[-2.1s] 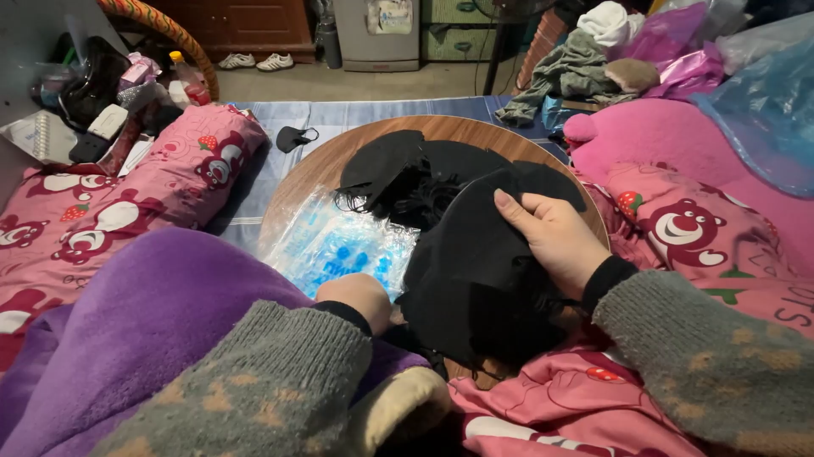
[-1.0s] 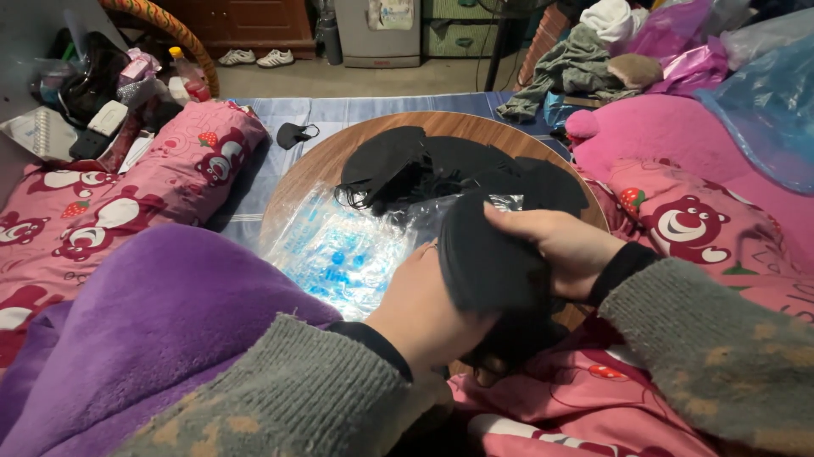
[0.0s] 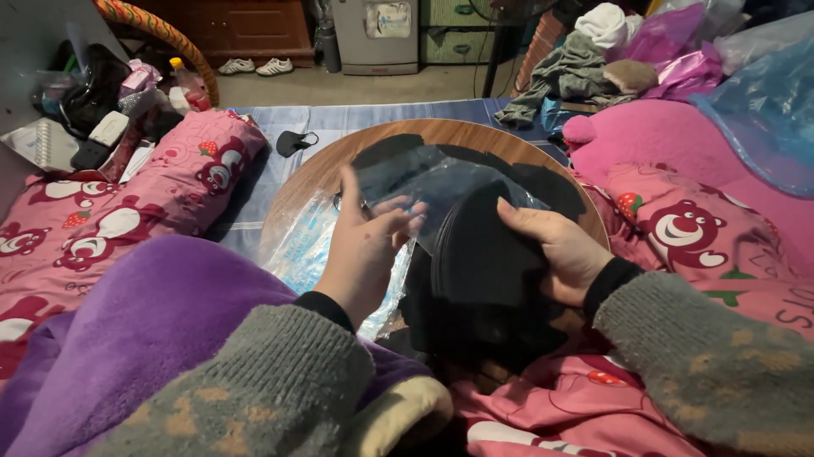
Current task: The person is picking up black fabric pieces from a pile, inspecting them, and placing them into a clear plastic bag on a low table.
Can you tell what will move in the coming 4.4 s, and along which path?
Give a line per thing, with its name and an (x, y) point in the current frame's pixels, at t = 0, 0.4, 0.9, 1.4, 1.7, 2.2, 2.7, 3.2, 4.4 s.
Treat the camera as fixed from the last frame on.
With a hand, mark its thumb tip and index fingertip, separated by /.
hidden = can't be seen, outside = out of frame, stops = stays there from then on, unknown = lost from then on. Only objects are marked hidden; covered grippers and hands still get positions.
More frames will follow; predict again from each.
stack of black fabric masks: (486, 248) (490, 256) (497, 255) (498, 245) (497, 204) (475, 237) (481, 254) (492, 246) (491, 243)
clear plastic bag: (439, 197) (439, 204) (444, 195) (439, 176) (388, 141) (450, 184) (437, 195) stops
left hand: (409, 215)/(340, 170) (406, 216)/(347, 152) (397, 184)/(418, 186) (391, 179)/(408, 175) (376, 156)/(390, 141) (440, 206)/(458, 195) (438, 207)/(445, 180) (459, 231)/(459, 188) (481, 247)/(474, 200)
right hand: (494, 198)/(483, 223) (489, 205)/(482, 234) (491, 209)/(489, 235) (497, 204)/(495, 226) (502, 177)/(497, 183) (466, 247)/(462, 229) (469, 217)/(466, 228) (490, 201)/(481, 216) (476, 199)/(475, 203)

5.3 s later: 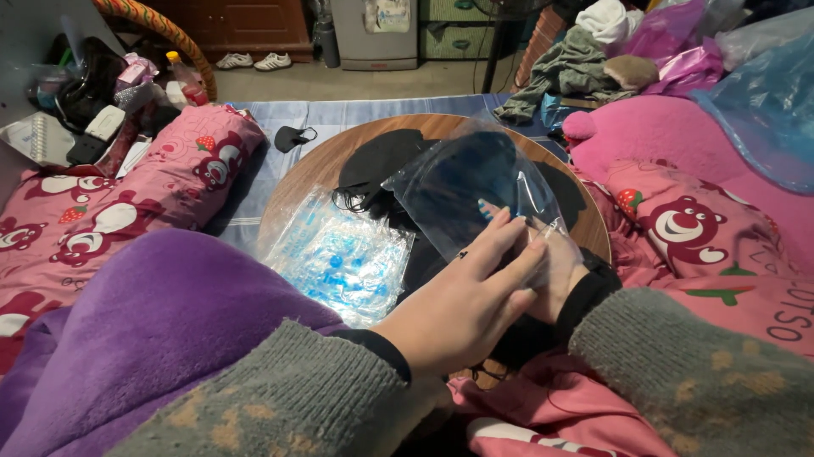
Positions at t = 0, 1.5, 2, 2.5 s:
stack of black fabric masks: (471, 193) (474, 240) (452, 201) (474, 215)
clear plastic bag: (477, 203) (490, 242) (443, 199) (477, 206)
left hand: (527, 295)/(543, 244) (478, 226)/(467, 242) (406, 185)/(422, 192) (463, 205)/(471, 207)
right hand: (491, 211)/(488, 205) (452, 242)/(468, 243) (516, 192)/(513, 198) (499, 195)/(485, 184)

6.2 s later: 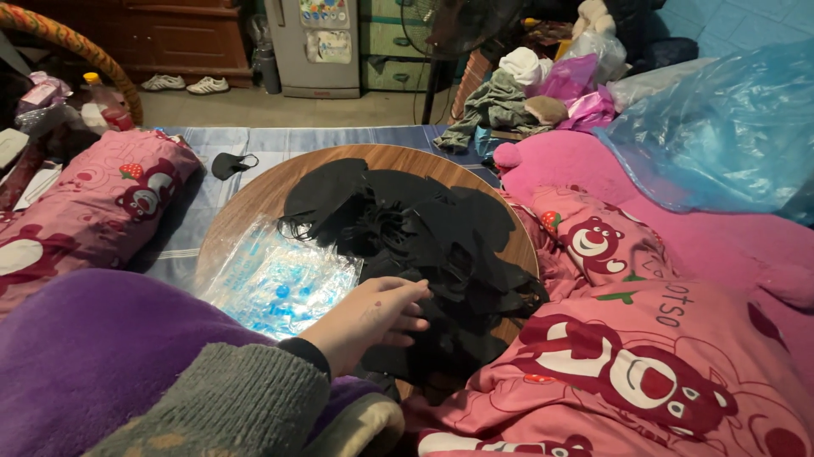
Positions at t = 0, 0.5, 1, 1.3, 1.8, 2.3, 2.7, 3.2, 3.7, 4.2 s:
black fabric mask: hidden hidden hidden hidden (466, 257) (431, 263) (420, 274) (402, 266) (407, 275) (405, 273)
left hand: (435, 277)/(425, 294) (431, 280)/(417, 294) (417, 281)/(420, 292) (422, 279)/(426, 289) (435, 275)/(419, 293) (366, 205)/(413, 251) (426, 250)/(432, 269) (393, 235)/(393, 259) (404, 251)/(410, 273) (406, 251)/(412, 273)

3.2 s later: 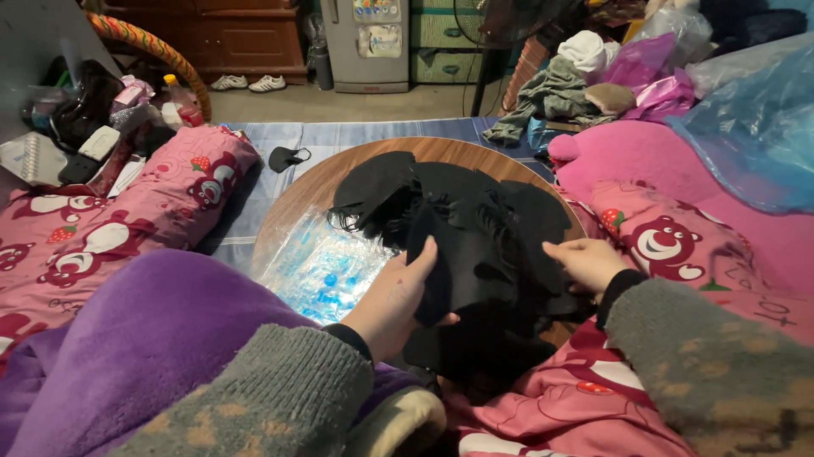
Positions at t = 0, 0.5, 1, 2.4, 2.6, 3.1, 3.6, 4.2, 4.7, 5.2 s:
black fabric mask: (448, 260) (452, 270) (451, 268) (445, 255) (427, 244) (438, 254) (450, 261) (451, 263) (419, 243) (420, 246)
black fabric mask: (547, 264) (541, 268) (540, 268) (502, 271) (481, 253) (467, 248) (465, 259) (464, 263) hidden hidden
left hand: (440, 229)/(439, 253) (450, 245)/(455, 268) (452, 245)/(457, 268) (465, 251)/(459, 271) (443, 221)/(443, 248) (409, 195)/(457, 231) (463, 236)/(478, 259) (457, 240)/(470, 267) (409, 225)/(422, 242) (415, 232)/(427, 249)
right hand: (540, 245)/(555, 253) (522, 267)/(548, 261) (529, 268)/(552, 251) (496, 242)/(503, 239) (499, 219)/(504, 221) (479, 214)/(480, 203) (475, 223)/(469, 214) (467, 229)/(467, 215) (497, 242)/(498, 225) (529, 253)/(545, 264)

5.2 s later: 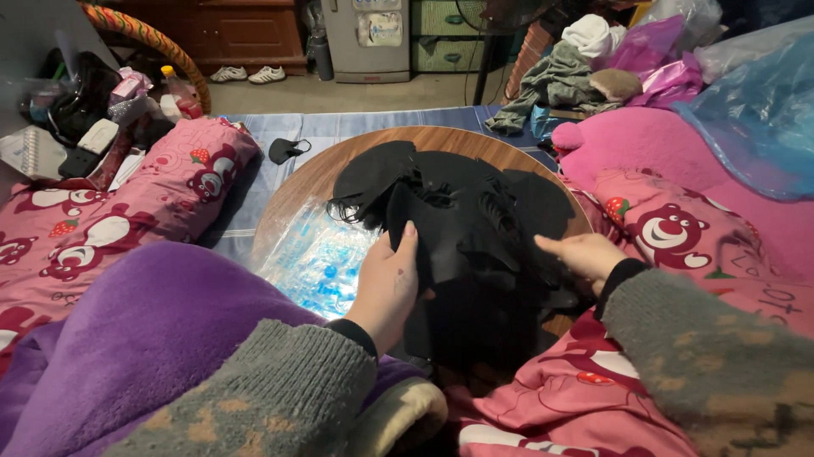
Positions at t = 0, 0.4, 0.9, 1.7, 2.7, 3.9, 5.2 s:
black fabric mask: (420, 239) (427, 244) (429, 244) (431, 245) (446, 253) stops
black fabric mask: hidden (543, 264) (543, 265) (546, 240) (504, 268) (460, 250) (457, 256)
left hand: (414, 224)/(426, 242) (418, 229)/(432, 248) (419, 227)/(429, 247) (422, 229)/(430, 248) (459, 235)/(460, 258) (399, 182)/(442, 229) (446, 225)/(454, 253)
right hand: (531, 244)/(548, 255) (517, 265)/(543, 253) (513, 266)/(542, 248) (553, 238)/(566, 222) (491, 239)/(495, 227) (467, 227)/(470, 213) (462, 239)/(458, 216)

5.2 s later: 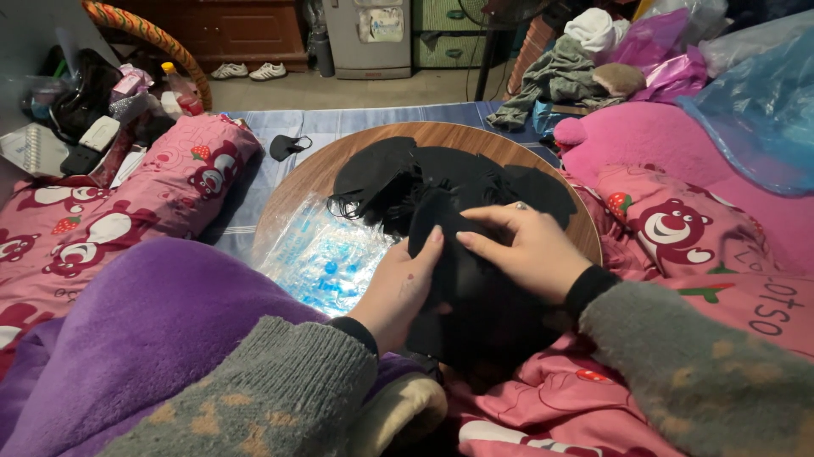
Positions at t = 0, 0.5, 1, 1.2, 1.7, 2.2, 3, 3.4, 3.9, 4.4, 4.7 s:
black fabric mask: (443, 251) (417, 235) (418, 239) (420, 240) (421, 243) (423, 242) (424, 242) (430, 242) (444, 246) (431, 244) (440, 246)
black fabric mask: hidden hidden (542, 260) (542, 260) (545, 238) (544, 243) (547, 240) (535, 213) (505, 232) (488, 195) (460, 241)
left hand: (446, 223)/(454, 250) (408, 214)/(421, 236) (412, 220)/(424, 242) (414, 219)/(426, 243) (416, 223)/(427, 248) (418, 221)/(429, 247) (419, 221)/(430, 245) (429, 217)/(438, 245) (460, 229)/(458, 253) (380, 186)/(435, 222) (385, 190)/(445, 230)
right hand: (463, 236)/(459, 214) (519, 205)/(526, 204) (521, 269)/(549, 258) (522, 270)/(547, 259) (542, 261)/(567, 242) (554, 253)/(567, 234) (558, 223)/(569, 224) (553, 166)/(559, 154) (513, 181)/(518, 174) (514, 174)/(511, 165) (471, 218)/(470, 199)

